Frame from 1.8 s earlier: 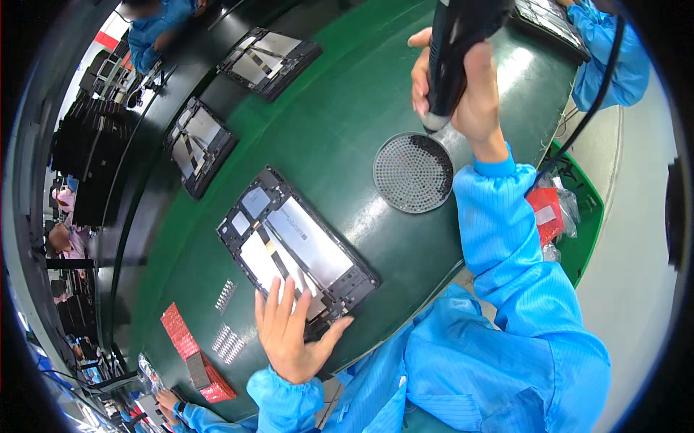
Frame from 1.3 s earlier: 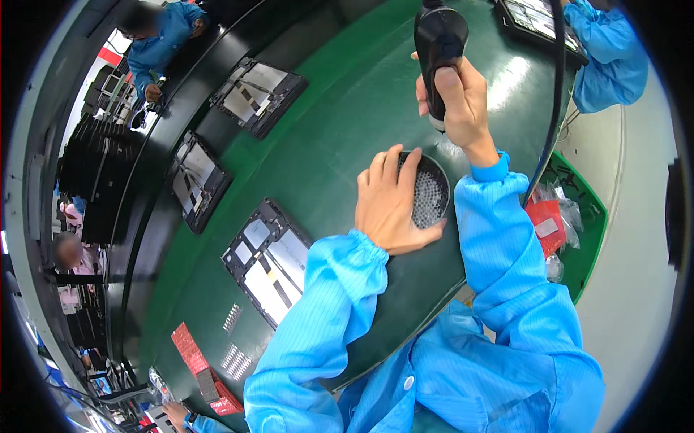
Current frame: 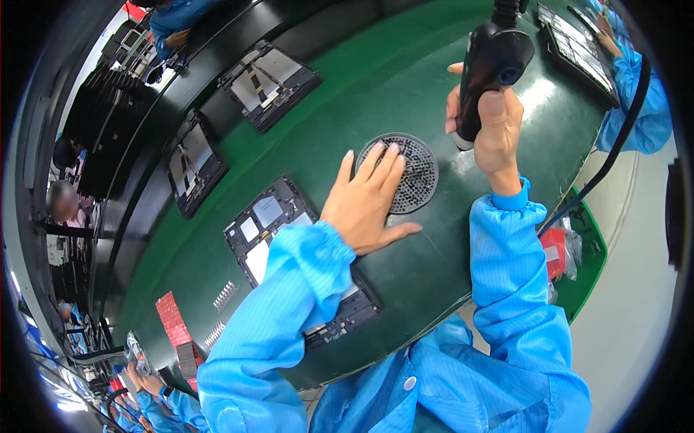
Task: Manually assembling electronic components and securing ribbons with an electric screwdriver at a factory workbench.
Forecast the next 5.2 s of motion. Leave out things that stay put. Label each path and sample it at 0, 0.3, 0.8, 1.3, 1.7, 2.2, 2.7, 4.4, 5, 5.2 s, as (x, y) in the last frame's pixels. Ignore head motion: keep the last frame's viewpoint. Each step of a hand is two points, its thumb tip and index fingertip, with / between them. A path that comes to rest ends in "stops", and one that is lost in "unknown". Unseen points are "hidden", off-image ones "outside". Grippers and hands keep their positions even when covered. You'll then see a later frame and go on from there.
black electric screwdriver: (486, 78) (492, 81) (487, 82) (468, 78) (453, 65) (478, 114) (424, 115) (390, 188) (233, 234) (236, 228)
round perforated screw tray: (398, 173) (401, 172) (395, 149) (378, 137) (397, 200) (408, 226) stops
open black tablet chassis: (298, 260) (298, 260) (298, 260) (298, 260) (298, 260) (298, 260) (320, 271) (334, 275) stops
narrow strip of small metal clips: (224, 294) (224, 294) (224, 294) (224, 294) (224, 294) (224, 294) (224, 294) (240, 289) (230, 300) (230, 300)
left hand: (418, 229)/(397, 159) (438, 217)/(422, 144) (428, 172)/(397, 108) (416, 141)/(365, 96) (361, 186)/(346, 173) (250, 283)/(236, 270) (280, 298)/(266, 278) (236, 303)/(230, 307) (266, 295)/(265, 286) (261, 291)/(261, 284)
right hand: (488, 90)/(459, 80) (493, 91)/(461, 81) (486, 92)/(455, 73) (419, 104)/(438, 74) (413, 92)/(427, 66) (387, 164)/(411, 122) (355, 169)/(370, 131) (340, 201)/(344, 142) (225, 282)/(209, 252) (226, 276)/(214, 246)

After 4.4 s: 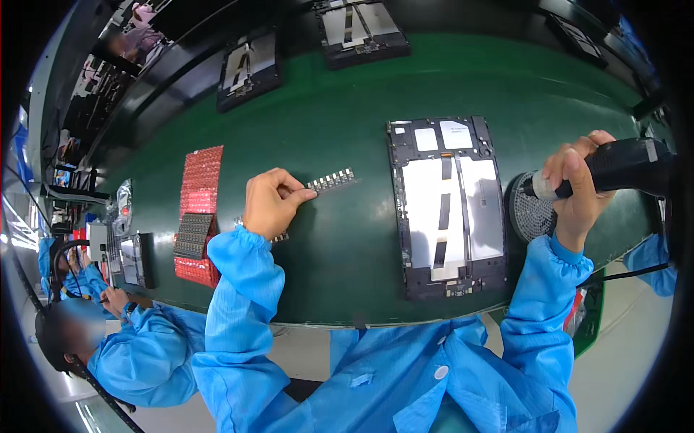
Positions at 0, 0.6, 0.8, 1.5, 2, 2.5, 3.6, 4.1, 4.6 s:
black electric screwdriver: (607, 168) (512, 111) (497, 108) (500, 106) (467, 100) (464, 134) (598, 149) (607, 160) (491, 110)
left hand: (314, 194)/(303, 195) (374, 200)/(378, 190) (368, 193)/(371, 185) (403, 184)/(402, 179) (407, 178)/(400, 178) (403, 177)/(402, 176) (398, 201)/(394, 206) (402, 195)/(402, 203) (408, 197)/(407, 206)
right hand: (572, 153)/(590, 123) (423, 147)/(443, 105) (414, 144)/(434, 106) (398, 151)/(418, 101) (378, 144)/(393, 103) (373, 168)/(388, 130) (548, 142)/(566, 130) (526, 152)/(558, 116) (396, 150)/(416, 111)

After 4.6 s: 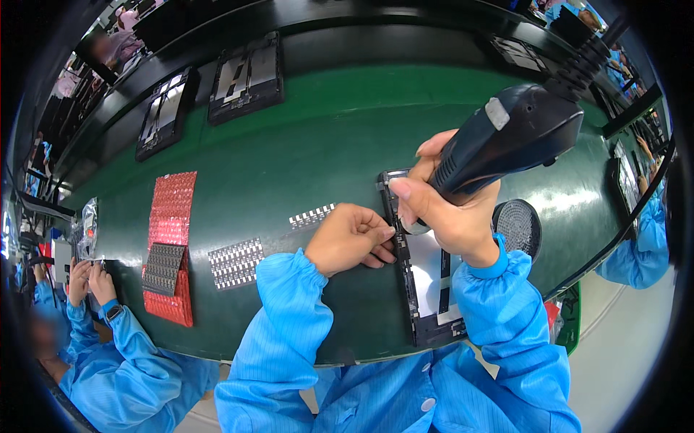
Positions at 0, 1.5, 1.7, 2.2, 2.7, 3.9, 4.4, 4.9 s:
black electric screwdriver: (493, 146) (511, 190) (494, 189) (476, 175) (602, 169) (576, 165) (589, 188) (586, 198)
open black tablet chassis: (247, 76) (247, 76) (247, 76) (233, 66) (444, 195) (427, 230) (430, 236) (430, 236)
left hand: (392, 230)/(390, 239) (312, 112)/(315, 92) (218, 129)/(220, 102) (166, 102)/(166, 85) (368, 239)/(386, 197) (431, 325)/(442, 304) (323, 245)/(320, 232) (305, 226)/(293, 222)
right hand: (396, 185)/(418, 145) (453, 204)/(475, 175) (448, 208)/(464, 178) (451, 196)/(466, 181) (554, 166)/(566, 150) (533, 168)/(544, 159) (556, 177)/(570, 161) (556, 186)/(569, 169)

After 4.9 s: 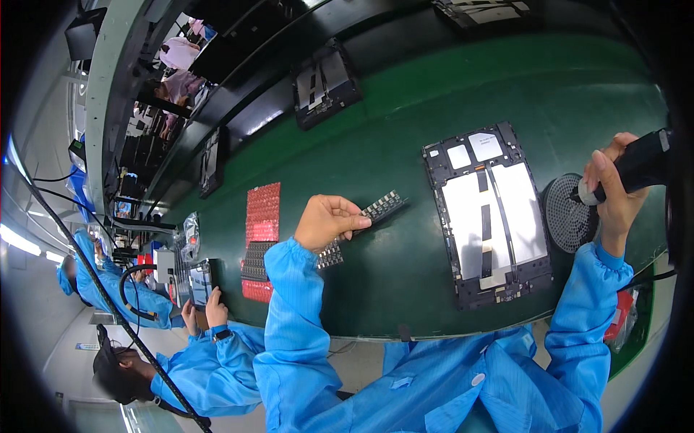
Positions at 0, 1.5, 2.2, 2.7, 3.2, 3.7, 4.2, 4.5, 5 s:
black electric screwdriver: (634, 166) (500, 111) (458, 120) (490, 116) (641, 149) (616, 130) (614, 128) (637, 150) (446, 94)
narrow strip of small metal clips: (381, 206) (364, 222) (364, 222) (364, 222) (400, 215) (394, 209) (398, 209) (398, 209) (385, 198)
left hand: (368, 218)/(359, 215) (444, 198)/(445, 191) (439, 199)/(437, 193) (364, 210)/(359, 201) (378, 222)/(371, 215) (371, 222)/(365, 221) (368, 233)/(369, 223) (401, 238)/(400, 232) (384, 193)/(384, 183)
right hand: (600, 155)/(611, 131) (424, 169)/(434, 130) (399, 174)/(409, 145) (406, 179)/(423, 143) (593, 145)/(607, 127) (566, 138)/(580, 121) (561, 141)/(576, 124) (570, 141)/(585, 112) (388, 155)/(398, 123)

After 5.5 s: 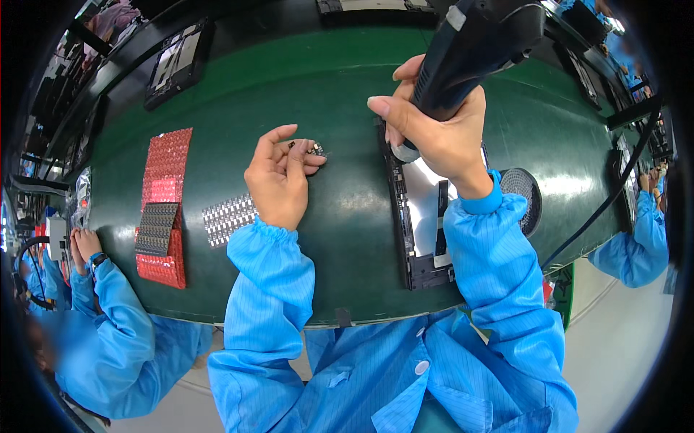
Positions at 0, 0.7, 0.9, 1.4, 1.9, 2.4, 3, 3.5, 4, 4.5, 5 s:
black electric screwdriver: (461, 63) (453, 60) (543, 83) (525, 177) (480, 182) (489, 172) (564, 160) (600, 151) (582, 139) (581, 143) (598, 155)
open black tablet chassis: (432, 204) (432, 204) (425, 196) (457, 77) (374, 23) stops
open black tablet chassis: (374, 6) (374, 6) (374, 6) (374, 6) (374, 6) outside (385, 34) (439, 180) (439, 191) (435, 205) (435, 205)
left hand: (301, 140)/(304, 133) (358, 202)/(355, 174) (418, 297)/(434, 262) (435, 119)/(447, 97) (392, 50)/(398, 31) (272, 27)/(275, 13) (275, 76)/(289, 40) (453, 274)/(474, 245) (395, 184)/(397, 134) (387, 196)/(387, 186) (395, 185)/(391, 179)
right hand: (376, 103)/(393, 76) (378, 102)/(394, 72) (444, 94)/(466, 65) (460, 195)/(481, 159) (449, 202)/(458, 168) (468, 188)/(479, 159) (514, 167)/(533, 141) (561, 143)/(568, 132) (541, 135)/(552, 127) (543, 139)/(552, 129) (528, 154)/(546, 123)

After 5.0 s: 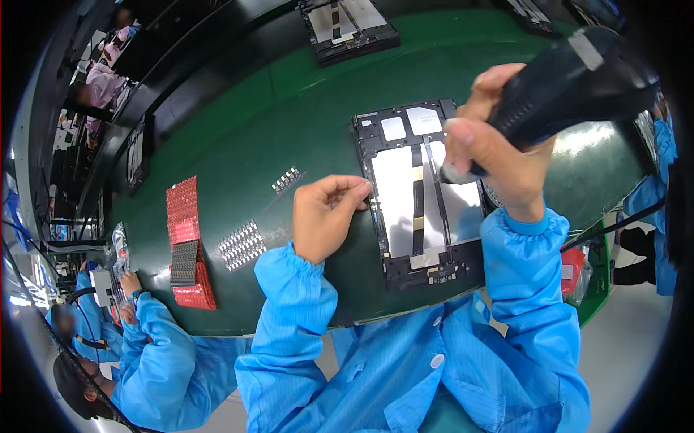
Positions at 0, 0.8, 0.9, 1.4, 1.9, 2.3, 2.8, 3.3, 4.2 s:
black electric screwdriver: (553, 95) (417, 68) (426, 67) (422, 63) (402, 67) (394, 83) (508, 94) (598, 377) (568, 94)
left hand: (366, 188)/(364, 183) (370, 168)/(373, 170) (371, 169)/(373, 174) (375, 172)/(375, 169) (370, 173)/(367, 172) (370, 171)/(366, 171) (328, 181)/(318, 171) (290, 197)/(279, 192) (291, 190)/(279, 194)
right hand: (453, 128)/(472, 81) (336, 135)/(344, 93) (342, 130)/(351, 88) (343, 130)/(351, 87) (328, 135)/(334, 95) (322, 154)/(325, 118) (393, 160)/(411, 98) unknown

